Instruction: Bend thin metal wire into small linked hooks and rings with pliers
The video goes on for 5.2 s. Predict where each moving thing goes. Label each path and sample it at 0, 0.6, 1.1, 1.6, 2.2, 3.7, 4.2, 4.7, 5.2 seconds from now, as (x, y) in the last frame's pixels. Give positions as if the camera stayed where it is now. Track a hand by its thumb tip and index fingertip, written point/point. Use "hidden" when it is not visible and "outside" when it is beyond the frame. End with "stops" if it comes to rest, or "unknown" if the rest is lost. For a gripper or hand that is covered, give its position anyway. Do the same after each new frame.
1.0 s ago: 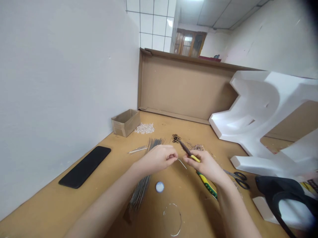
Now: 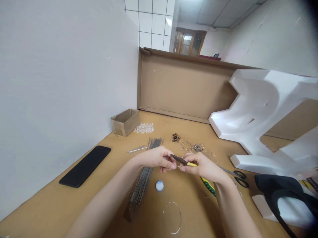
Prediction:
yellow-handled needle-nose pliers: (188, 163) (191, 152) (192, 152) (196, 150) (188, 154) (195, 170) (195, 170) (198, 169) (202, 169)
short thin wire piece: (178, 166) (180, 154) (179, 153) (180, 148) (178, 154) (174, 155) (175, 155) (178, 161) (184, 163)
left hand: (177, 169)/(175, 169) (182, 152)/(179, 153) (180, 153)/(178, 153) (176, 148)/(179, 152) (180, 151)/(176, 153) (175, 148)/(172, 149) (175, 148)/(172, 149) (181, 161)/(178, 161) (183, 162)/(184, 166)
right hand: (181, 169)/(182, 173) (182, 155)/(181, 156) (183, 152)/(182, 155) (187, 150)/(186, 152) (180, 154)/(179, 159) (190, 172)/(200, 179) (190, 174)/(198, 180) (194, 171)/(199, 178) (198, 175)/(206, 183)

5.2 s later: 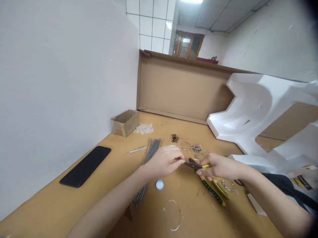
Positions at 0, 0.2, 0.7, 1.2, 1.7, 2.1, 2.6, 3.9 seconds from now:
yellow-handled needle-nose pliers: (201, 167) (200, 170) (203, 161) (200, 158) (198, 158) (198, 158) (201, 162) (196, 158)
short thin wire piece: (184, 162) (184, 162) (181, 152) (180, 154) (180, 155) stops
left hand: (184, 160)/(184, 165) (184, 161)/(183, 163) (180, 151)/(177, 152) (181, 152)/(178, 152) stops
right hand: (197, 173)/(205, 181) (198, 175)/(204, 183) (200, 162)/(199, 159) (199, 157)/(199, 154) (200, 156)/(200, 155) (201, 156)/(201, 156) (195, 165)/(197, 169) (199, 157)/(195, 152)

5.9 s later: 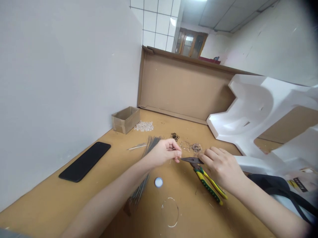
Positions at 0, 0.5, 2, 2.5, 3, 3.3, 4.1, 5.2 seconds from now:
yellow-handled needle-nose pliers: (200, 161) (209, 168) (215, 166) (203, 166) (197, 168) (204, 165) stops
short thin wire piece: (180, 157) (188, 160) (181, 152) (183, 153) (184, 162) (182, 156) (183, 160) (183, 159)
left hand: (183, 154)/(179, 152) (188, 160)/(187, 155) (182, 154)/(179, 153) (183, 155)/(181, 154) (187, 162)/(187, 161) (181, 153)/(180, 154) (181, 157)/(183, 161) (182, 156)/(183, 161)
right hand: (202, 160)/(202, 161) (206, 167)/(205, 169) (205, 165)/(201, 166) (190, 165)/(189, 168) (187, 167)/(186, 170) (200, 165)/(195, 164) (202, 167)/(201, 164) (202, 166)/(202, 163)

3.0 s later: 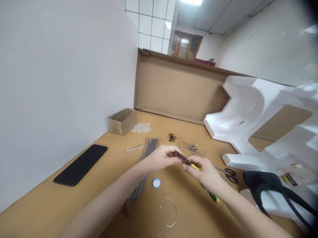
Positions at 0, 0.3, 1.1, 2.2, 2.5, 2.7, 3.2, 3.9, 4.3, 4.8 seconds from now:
yellow-handled needle-nose pliers: (191, 165) (198, 163) (197, 165) (196, 164) (196, 164) (196, 164) (196, 164) (196, 165) (198, 166) (197, 172)
short thin wire piece: (180, 161) (178, 155) (179, 159) (179, 158) (179, 158) (179, 158) (179, 159) (180, 159) (182, 159) (174, 147)
left hand: (183, 161)/(184, 160) (177, 152)/(176, 153) (178, 156)/(179, 160) (178, 156)/(179, 160) (177, 156)/(179, 160) (178, 156)/(179, 160) (178, 156)/(179, 161) (179, 157)/(179, 161) (179, 158)/(180, 161) (174, 147)/(172, 147)
right hand: (183, 166)/(182, 169) (196, 164)/(191, 163) (198, 165)/(197, 162) (198, 164)/(197, 161) (198, 164)/(197, 162) (198, 164)/(199, 165) (199, 164)/(198, 162) (200, 165)/(201, 167) (200, 166)/(202, 168) (198, 171)/(197, 170)

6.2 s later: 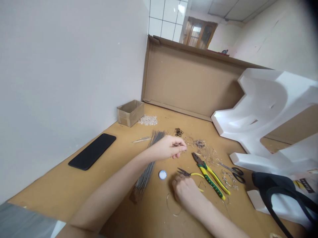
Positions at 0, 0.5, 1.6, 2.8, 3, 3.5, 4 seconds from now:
silver wire hoop: (174, 204) (189, 169) (194, 147) (194, 145) (195, 150) stops
left hand: (187, 149)/(186, 152) (185, 145)/(184, 148) (188, 144)/(185, 146) (184, 143)/(183, 144) (187, 151)/(184, 153) stops
right hand: (179, 189)/(175, 188) (186, 166)/(182, 167) (201, 143)/(193, 142) (196, 146)/(196, 147) (197, 147)/(196, 148) (197, 148)/(194, 147) (196, 148)/(194, 150)

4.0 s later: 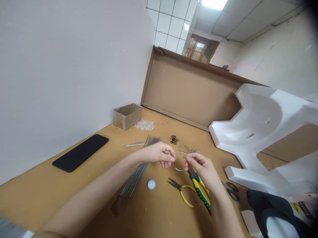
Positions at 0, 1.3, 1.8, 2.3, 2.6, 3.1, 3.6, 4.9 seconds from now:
silver wire hoop: (179, 162) (184, 160) (183, 159) (184, 159) (184, 159) (183, 159) (183, 159) (177, 172)
left hand: (177, 161)/(175, 160) (178, 164)/(179, 161) (181, 166)/(180, 165) (176, 167)/(179, 166) (179, 167)/(178, 167) (181, 169)/(180, 168) (180, 169)/(179, 169) (179, 161)/(175, 162)
right hand: (187, 157)/(185, 160) (190, 155)/(188, 156) (191, 154)/(188, 155) (190, 154)/(188, 155) (190, 154)/(188, 155) (190, 154)/(187, 156) (190, 154)/(187, 156) (177, 163)/(179, 166)

